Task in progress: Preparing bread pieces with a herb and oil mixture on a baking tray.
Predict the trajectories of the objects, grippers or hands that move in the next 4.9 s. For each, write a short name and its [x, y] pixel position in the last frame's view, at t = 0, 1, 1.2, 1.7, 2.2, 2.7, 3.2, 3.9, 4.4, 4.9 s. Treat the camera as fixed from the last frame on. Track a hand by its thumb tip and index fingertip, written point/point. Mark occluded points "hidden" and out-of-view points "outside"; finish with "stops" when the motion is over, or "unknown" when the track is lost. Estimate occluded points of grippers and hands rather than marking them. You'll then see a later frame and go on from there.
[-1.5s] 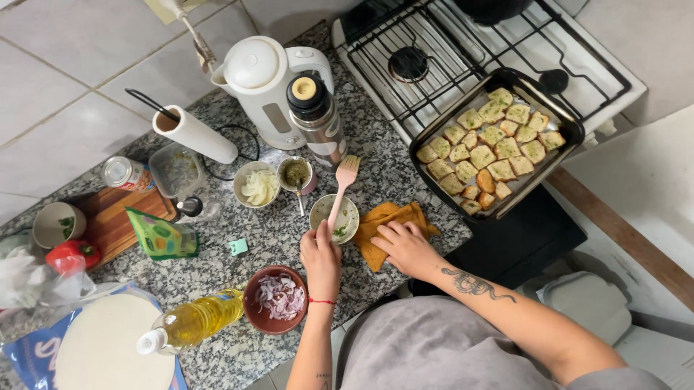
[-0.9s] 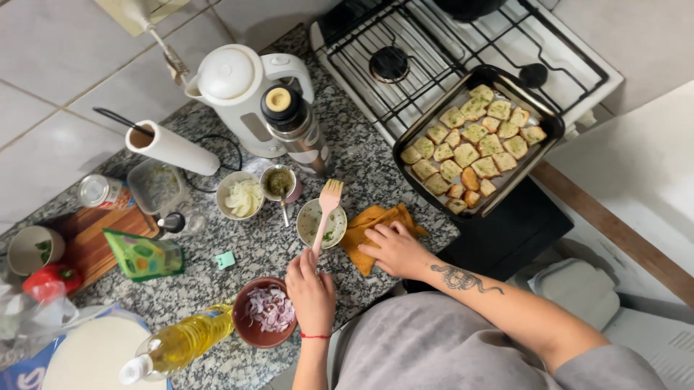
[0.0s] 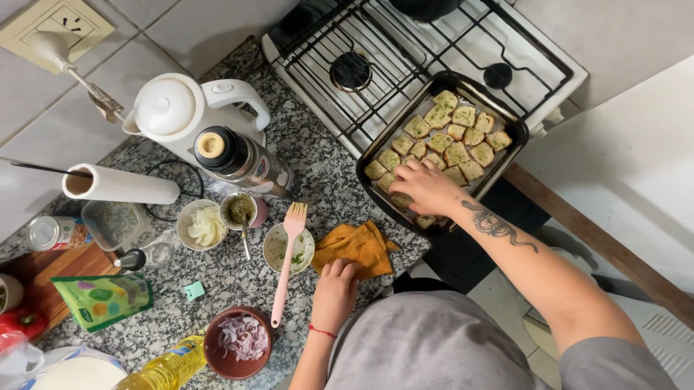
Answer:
herbed bread piece: [427, 177] [427, 177] [427, 177] [427, 177] [427, 177] [427, 177] [427, 177] [427, 177] [436, 181] [447, 183]
left hand: [354, 282]/[358, 267] [353, 280]/[358, 267] [358, 278]/[362, 264] [398, 177]/[407, 175] [396, 183]/[408, 172] [395, 183]/[395, 187] [405, 184]/[409, 185] [414, 190]/[428, 178] [419, 187]/[429, 182] [409, 181]/[421, 165]
right hand: [412, 208]/[394, 190] [407, 206]/[407, 195] [419, 214]/[413, 201] [482, 213]/[483, 204] [504, 216]/[504, 203] [515, 246]/[517, 233] [536, 270]/[538, 259] [559, 261]/[560, 252] [547, 260]/[547, 251] [541, 263]/[542, 254]

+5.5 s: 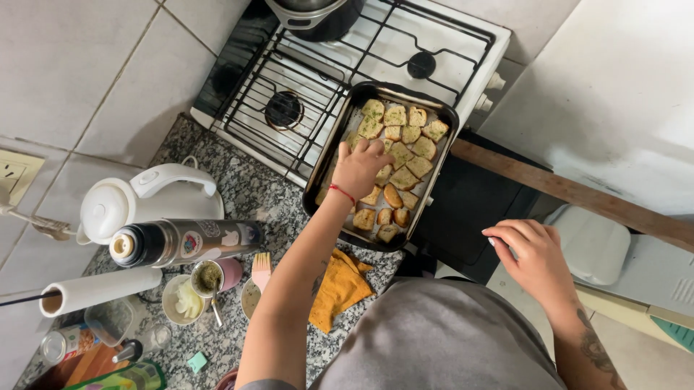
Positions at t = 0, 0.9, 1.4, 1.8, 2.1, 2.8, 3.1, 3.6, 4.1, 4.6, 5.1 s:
left hand: [370, 167]/[393, 159] [367, 171]/[373, 166] [358, 163]/[367, 160] [349, 165]/[361, 156] [341, 168]/[349, 167] [333, 155]/[340, 152] [340, 169]/[344, 148] [336, 164]/[339, 161] [326, 184]/[339, 179] [323, 178]/[328, 180] [320, 186]/[321, 188]

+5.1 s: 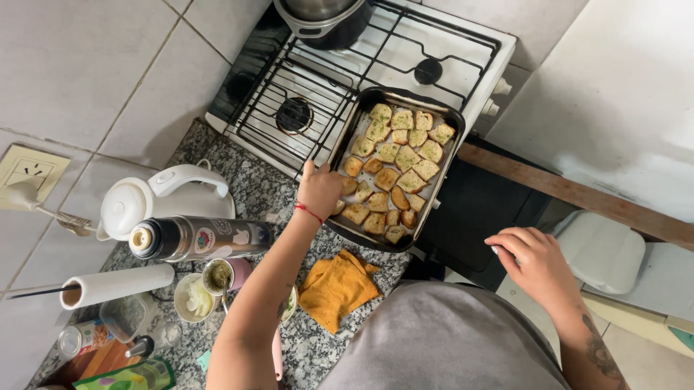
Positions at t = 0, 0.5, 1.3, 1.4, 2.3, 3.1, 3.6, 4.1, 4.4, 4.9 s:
herbed bread piece: [362, 146] [362, 146] [362, 146] [362, 146] [362, 153] [375, 167] [375, 167] [375, 167] [375, 167] hidden
left hand: [329, 188]/[330, 190] [330, 192]/[333, 193] [352, 140]/[356, 137] [352, 139]/[360, 134] [352, 144]/[355, 146] [367, 141]/[370, 122] [375, 147]/[379, 125] [376, 154]/[368, 127] [368, 136]/[373, 124] [378, 116]/[390, 110]
right hand: [496, 251]/[491, 242] [496, 249]/[492, 241] [509, 252]/[504, 244] [507, 252]/[503, 244] [504, 250]/[499, 243] [513, 252]/[509, 246] stops

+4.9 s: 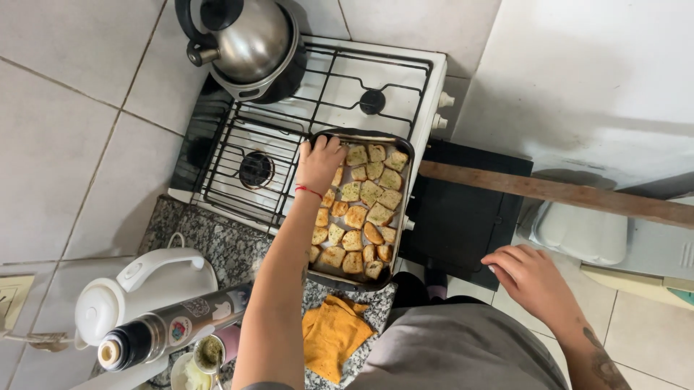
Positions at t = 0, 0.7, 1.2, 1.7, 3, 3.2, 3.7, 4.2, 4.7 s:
left hand: [331, 160]/[341, 152] [322, 162]/[335, 150] [325, 161]/[329, 160] [334, 156]/[341, 155] [359, 179]/[356, 171] [359, 184]/[357, 174] [345, 179]/[353, 182] [347, 204]/[358, 181] [352, 208]/[356, 189]
right hand: [492, 269]/[487, 263] [493, 271]/[487, 263] [500, 271]/[493, 260] [528, 316]/[531, 311] [537, 333]/[537, 331] stops

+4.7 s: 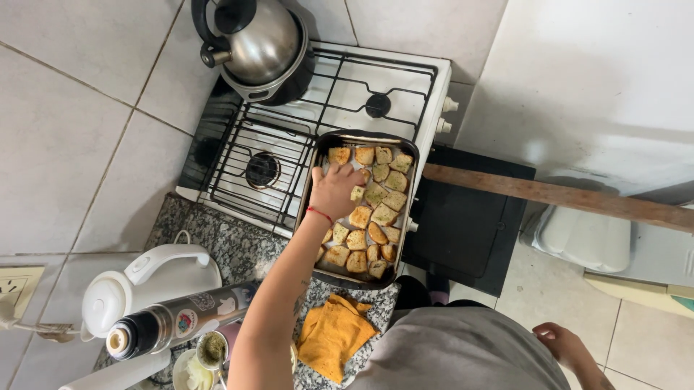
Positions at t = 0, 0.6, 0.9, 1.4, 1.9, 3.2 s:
left hand: [356, 204]/[360, 185] [348, 196]/[351, 194] [349, 190]/[355, 188] [366, 189]/[382, 185] [364, 197]/[380, 184] [348, 254]/[343, 244]
right hand: [533, 334]/[534, 332] [534, 333]/[534, 330] [535, 333]/[536, 330] [534, 330]/[533, 325] [534, 331]/[534, 329] [498, 240]/[494, 228]

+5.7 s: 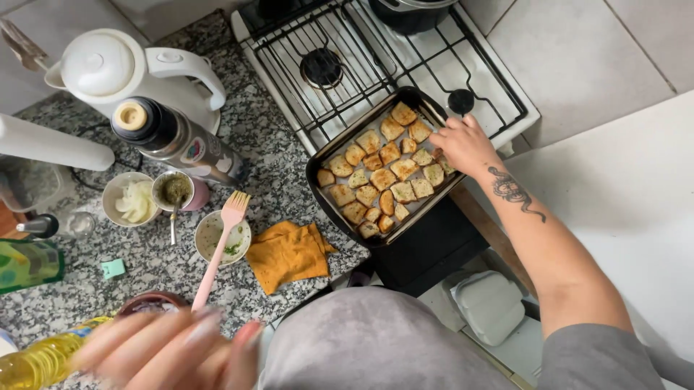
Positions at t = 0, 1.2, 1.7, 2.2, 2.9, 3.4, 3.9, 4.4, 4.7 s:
herbed bread piece: [402, 192] [402, 192] [402, 192] [402, 192] [422, 182] hidden hidden hidden [411, 186]
right hand: [447, 147]/[437, 144] [429, 159]/[432, 151] [427, 158]/[429, 155] [443, 169]/[439, 154] [455, 168]/[444, 153] [456, 172]/[447, 159] [447, 171]/[444, 162] [438, 185]/[434, 176] [430, 190]/[436, 183]

